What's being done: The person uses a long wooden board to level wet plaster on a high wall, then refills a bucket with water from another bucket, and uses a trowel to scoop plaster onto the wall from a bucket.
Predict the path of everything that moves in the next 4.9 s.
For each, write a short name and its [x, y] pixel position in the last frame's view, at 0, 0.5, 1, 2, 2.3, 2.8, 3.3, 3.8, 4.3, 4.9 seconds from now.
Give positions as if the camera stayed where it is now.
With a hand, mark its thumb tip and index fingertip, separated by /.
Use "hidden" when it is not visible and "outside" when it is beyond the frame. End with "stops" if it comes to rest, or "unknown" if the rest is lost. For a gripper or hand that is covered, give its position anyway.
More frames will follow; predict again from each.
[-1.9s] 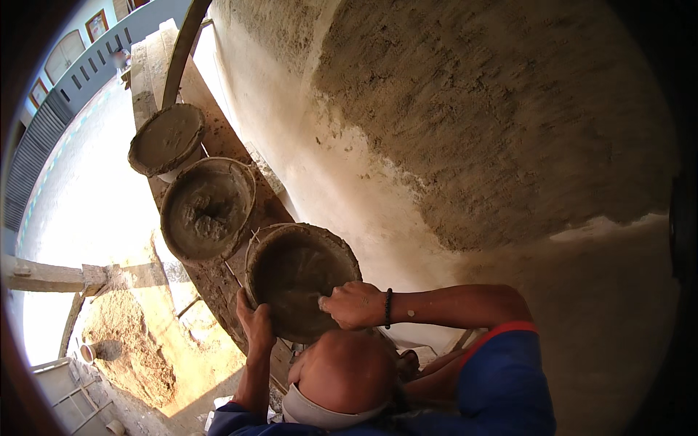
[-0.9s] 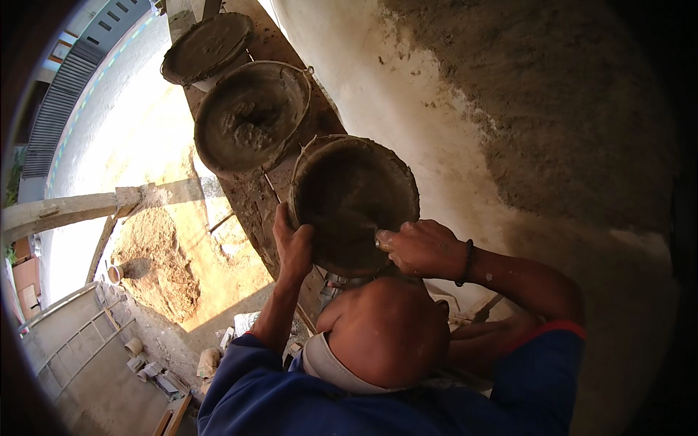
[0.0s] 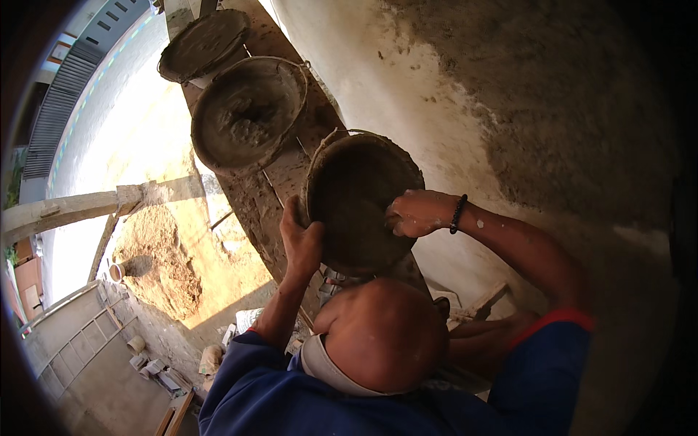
mortar-coated bucket with wire handle: [362, 203] [350, 199] [352, 199] [348, 199] [347, 200] [350, 208] [350, 200] [351, 199] [355, 205] [348, 204]
wooden-handled trowel: [382, 217] [375, 186] [249, 69] [264, 110] [270, 106] [343, 135] [367, 186] [371, 172] [365, 220] [364, 225]
left hand: [314, 223]/[302, 197] [302, 220]/[295, 193] [308, 219]/[295, 195] [307, 221]/[292, 200] [305, 223]/[291, 199] [302, 221]/[291, 192] [303, 218]/[292, 189] [306, 221]/[295, 191] [310, 228]/[295, 203] [317, 237]/[317, 224]
right hand: [398, 229]/[396, 223] [419, 215]/[406, 199] [276, 68]/[282, 72] [282, 106]/[284, 99] [293, 104]/[290, 99] [402, 136]/[379, 127] [413, 210]/[400, 198] [394, 198]/[390, 189] [391, 235]/[392, 235] [388, 249]/[386, 240]

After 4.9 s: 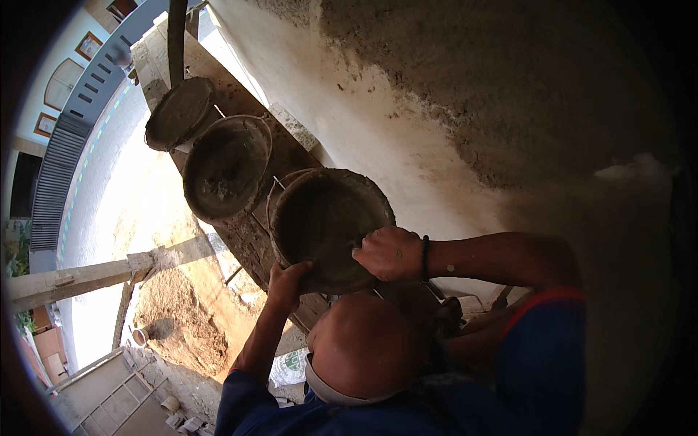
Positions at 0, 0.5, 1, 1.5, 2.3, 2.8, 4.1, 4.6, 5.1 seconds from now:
mortar-coated bucket with wire handle: [332, 230] [337, 227] [347, 210] [348, 217] [356, 215] [360, 218] [365, 210] [402, 204] [391, 195]
wooden-handled trowel: [347, 244] [345, 239] [372, 205] [380, 180] [389, 181] [380, 239] [462, 160] [421, 224] [453, 185]
left hand: [309, 265]/[309, 254] [305, 268]/[304, 253] [321, 250]/[315, 236] [326, 255]/[322, 242] [329, 255]/[328, 238] [334, 257]/[330, 240] [335, 247]/[333, 227] [364, 231]/[363, 214] [352, 224]/[351, 202]
right hand: [373, 261]/[370, 253] [366, 266]/[367, 261] [391, 229]/[391, 224] [403, 208]/[405, 202] [423, 201]/[413, 189] [399, 250]/[399, 236] [501, 190]/[498, 164] [441, 241]/[435, 219] [499, 206]/[493, 192]

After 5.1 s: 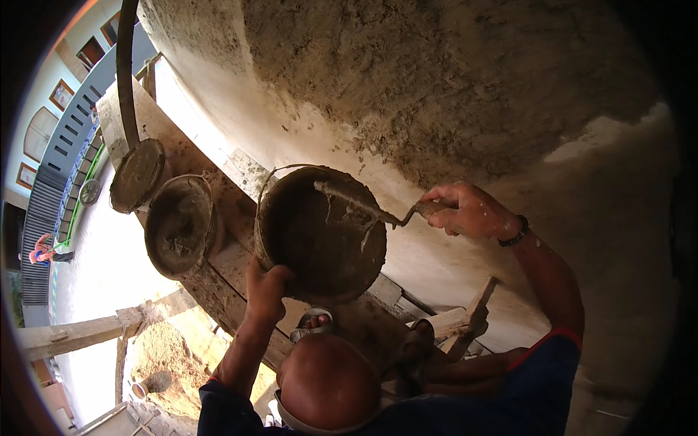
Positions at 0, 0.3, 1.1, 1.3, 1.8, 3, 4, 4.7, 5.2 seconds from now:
mortar-coated bucket with wire handle: [322, 234] [329, 240] [368, 238] [359, 234] [362, 239] [388, 248] [396, 255] [375, 258] [393, 254]
wooden-handled trowel: [382, 214] [458, 137] [395, 255] [407, 241] [468, 172] [530, 159] [419, 269] [476, 224] [411, 266]
left hand: [287, 269]/[285, 248] [294, 270]/[292, 250] [329, 260]/[328, 234] [318, 261]/[316, 234] [324, 261]/[323, 235] [350, 262]/[350, 238] [359, 270]/[360, 245] [338, 277]/[338, 256] [360, 268]/[362, 244]
right hand: [433, 225]/[430, 210] [504, 171]/[502, 142] [427, 273]/[421, 251] [458, 268]/[454, 237] [507, 215]/[505, 181] [556, 196]/[561, 170] [449, 291]/[445, 269] [506, 253]/[509, 230] [424, 283]/[419, 271]

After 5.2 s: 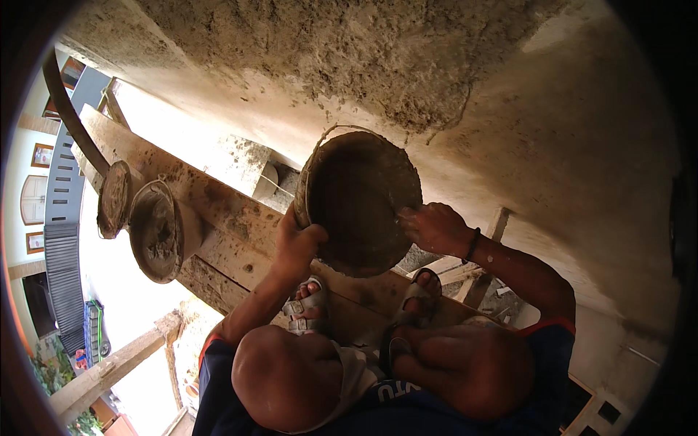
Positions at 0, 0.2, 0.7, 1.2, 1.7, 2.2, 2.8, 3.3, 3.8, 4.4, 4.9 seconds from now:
mortar-coated bucket with wire handle: [360, 204] [353, 205] [303, 220] [319, 216] [353, 208] [286, 214] [306, 206] [376, 171] [351, 177] [393, 183] [416, 185]
wooden-handled trowel: [393, 213] [392, 221] [403, 211] [428, 169] [380, 223] [350, 209] [388, 146] [406, 197] [452, 175] [464, 148] [433, 216]
left hand: [322, 229]/[321, 201] [315, 234]/[311, 204] [268, 259]/[264, 234] [281, 252]/[277, 227] [313, 235]/[313, 211] [259, 255]/[254, 228] [268, 240]/[264, 208] [314, 194]/[313, 156] [274, 225]/[273, 172] [331, 213]/[329, 164] [350, 218]/[343, 174]
right hand: [412, 230]/[404, 217] [417, 237]/[411, 217] [453, 223]/[446, 197] [477, 203]/[469, 174] [401, 240]/[390, 225] [416, 218]/[402, 186] [450, 178]/[435, 144] [449, 224]/[429, 195] [560, 188]/[534, 130] [508, 186]/[496, 164] [477, 239]/[454, 204]

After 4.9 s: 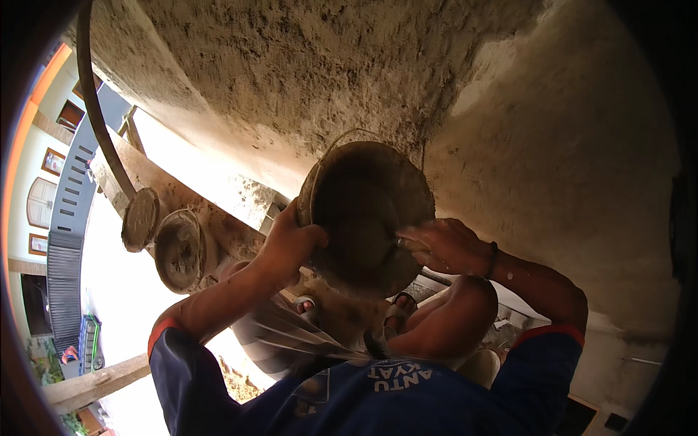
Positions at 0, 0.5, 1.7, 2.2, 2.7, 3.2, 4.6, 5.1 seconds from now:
mortar-coated bucket with wire handle: [366, 219] [355, 231] [314, 210] [281, 213] [295, 213] [311, 200] [314, 191] [261, 185]
wooden-handled trowel: [387, 241] [430, 181] [337, 222] [340, 106] [344, 179] [336, 216] [364, 173] [292, 194]
left hand: [325, 239]/[323, 213] [317, 255]/[317, 223] [273, 240]/[270, 208] [250, 246]/[245, 216] [265, 238]/[260, 212] [274, 226]/[269, 198] [275, 216]/[273, 180] [223, 221]/[219, 190]
right hand: [421, 256]/[403, 232] [480, 192]/[477, 165] [380, 233]/[361, 209] [383, 100]/[382, 89] [383, 183]/[372, 169] [367, 227]/[347, 207] [398, 192]/[382, 175] [333, 199]/[317, 172]

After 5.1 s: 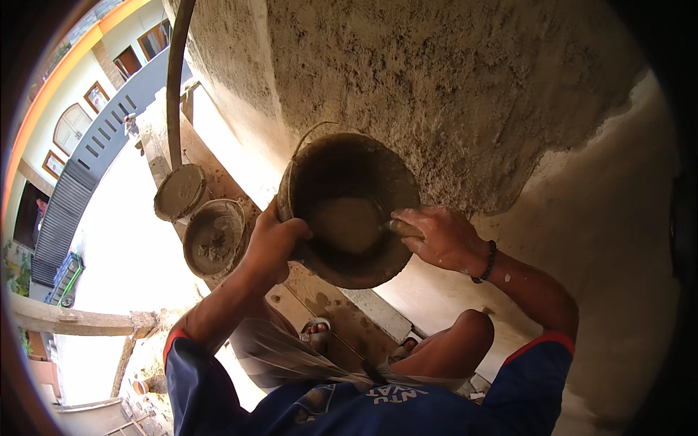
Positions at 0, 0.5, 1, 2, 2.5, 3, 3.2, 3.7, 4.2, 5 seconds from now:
mortar-coated bucket with wire handle: [350, 209] [322, 197] [343, 206] [297, 192] [308, 201] [339, 212] [339, 215] [295, 208] [301, 210] [377, 207]
wooden-handled trowel: [373, 226] [443, 54] [388, 187] [332, 167] [385, 108] [379, 214] [360, 240] [330, 201] [407, 112] [391, 234]
left hand: [307, 228]/[308, 199] [286, 220]/[281, 193] [312, 226]/[311, 199] [270, 216]/[262, 192] [281, 223]/[276, 198] [310, 229]/[307, 200] [309, 231]/[307, 201] [267, 232]/[261, 207] [272, 231]/[268, 207] [337, 216]/[338, 185]
right hand: [407, 240]/[399, 214] [475, 64]/[476, 55] [405, 196]/[397, 184] [387, 170]/[379, 142] [431, 117]/[421, 91] [398, 228]/[391, 217] [376, 250]/[368, 233] [381, 210]/[373, 182] [456, 131]/[450, 104] [409, 248]/[400, 228]

